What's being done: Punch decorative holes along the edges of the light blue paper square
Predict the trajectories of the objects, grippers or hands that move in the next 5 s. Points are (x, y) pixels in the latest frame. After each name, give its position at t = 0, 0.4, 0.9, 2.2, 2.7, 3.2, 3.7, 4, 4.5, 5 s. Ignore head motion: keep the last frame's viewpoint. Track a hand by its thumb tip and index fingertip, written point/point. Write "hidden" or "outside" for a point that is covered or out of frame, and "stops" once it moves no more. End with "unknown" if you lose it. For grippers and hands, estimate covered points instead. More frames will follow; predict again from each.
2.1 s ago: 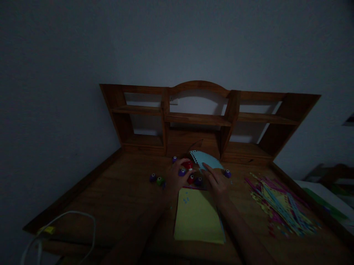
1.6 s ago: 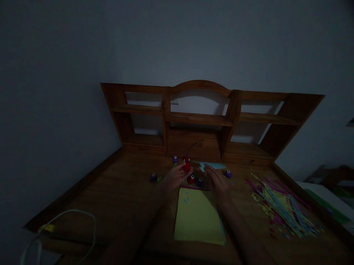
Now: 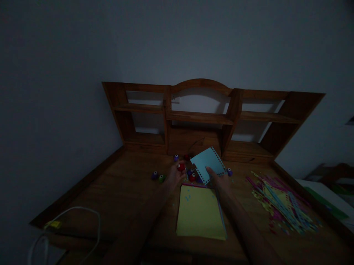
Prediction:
red craft punch: (181, 168) (189, 164) (192, 168) (192, 168) (190, 168) stops
left hand: (182, 158)/(185, 163) (193, 166)/(191, 158) (197, 173)/(195, 164) (198, 173)/(196, 163) (195, 167)/(196, 166) (195, 168)/(196, 167) (197, 169)/(196, 168) (196, 169)/(196, 168) (194, 169)/(194, 168) (193, 166)/(194, 167)

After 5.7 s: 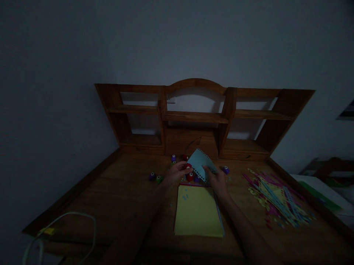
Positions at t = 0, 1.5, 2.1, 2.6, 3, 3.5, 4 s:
light blue paper square: (201, 163) (204, 165) (198, 167) (197, 166) (202, 170) (201, 172) hidden
right hand: (205, 168)/(205, 171) (209, 168)/(220, 155) (204, 175)/(198, 171) (204, 174)/(198, 171) stops

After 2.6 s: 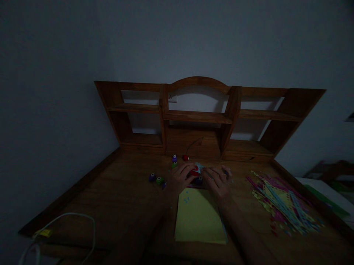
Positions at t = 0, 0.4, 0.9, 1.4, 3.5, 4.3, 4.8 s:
light blue paper square: (200, 168) (205, 172) (204, 174) hidden (206, 181) (199, 188) (200, 172)
red craft punch: (194, 172) (196, 170) (194, 173) (194, 173) (182, 174) (183, 171) (175, 170)
left hand: (197, 176)/(197, 169) (198, 171)/(197, 167) (198, 172)/(196, 170) (200, 174)/(198, 168) (187, 165)/(186, 172) (194, 169)/(194, 172) (173, 156)/(184, 162)
right hand: (206, 177)/(201, 173) (208, 173)/(203, 170) (207, 174)/(202, 171) (207, 175)/(202, 171) (215, 165)/(215, 166) (204, 173)/(203, 173) (207, 171)/(205, 169)

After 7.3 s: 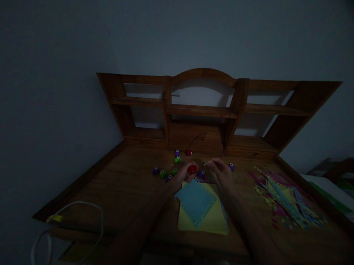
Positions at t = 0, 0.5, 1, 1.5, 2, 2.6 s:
thin toothpick: (207, 163) (202, 168) (199, 169) (199, 169) (196, 170) (196, 170)
right hand: (209, 164)/(209, 164) (204, 168)/(201, 167) (200, 171)/(197, 169) (200, 171)/(199, 170) (201, 171)/(198, 168) (201, 168)/(200, 168)

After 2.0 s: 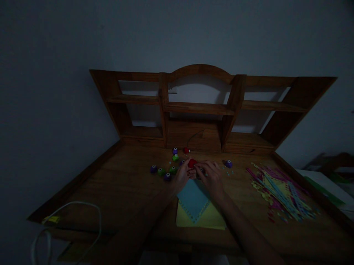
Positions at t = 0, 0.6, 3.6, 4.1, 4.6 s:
red craft punch: (192, 163) (192, 163) hidden hidden (190, 174)
right hand: (198, 169)/(195, 166) (198, 165)/(197, 166) (206, 177)/(200, 171) (205, 175)/(198, 171) (203, 175)/(200, 170)

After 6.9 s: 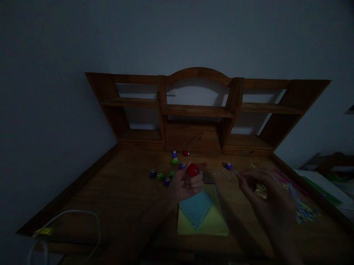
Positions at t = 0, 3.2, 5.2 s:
light blue paper square: (196, 208) (207, 172) (221, 163)
red craft punch: (192, 171) (187, 165) (172, 176)
purple craft punch: (201, 174) hidden (196, 164)
left hand: (193, 164)/(200, 169) (192, 161)/(193, 164) (200, 168)/(199, 161)
right hand: (241, 177)/(240, 176) (214, 163)/(217, 153) (228, 160)/(226, 159)

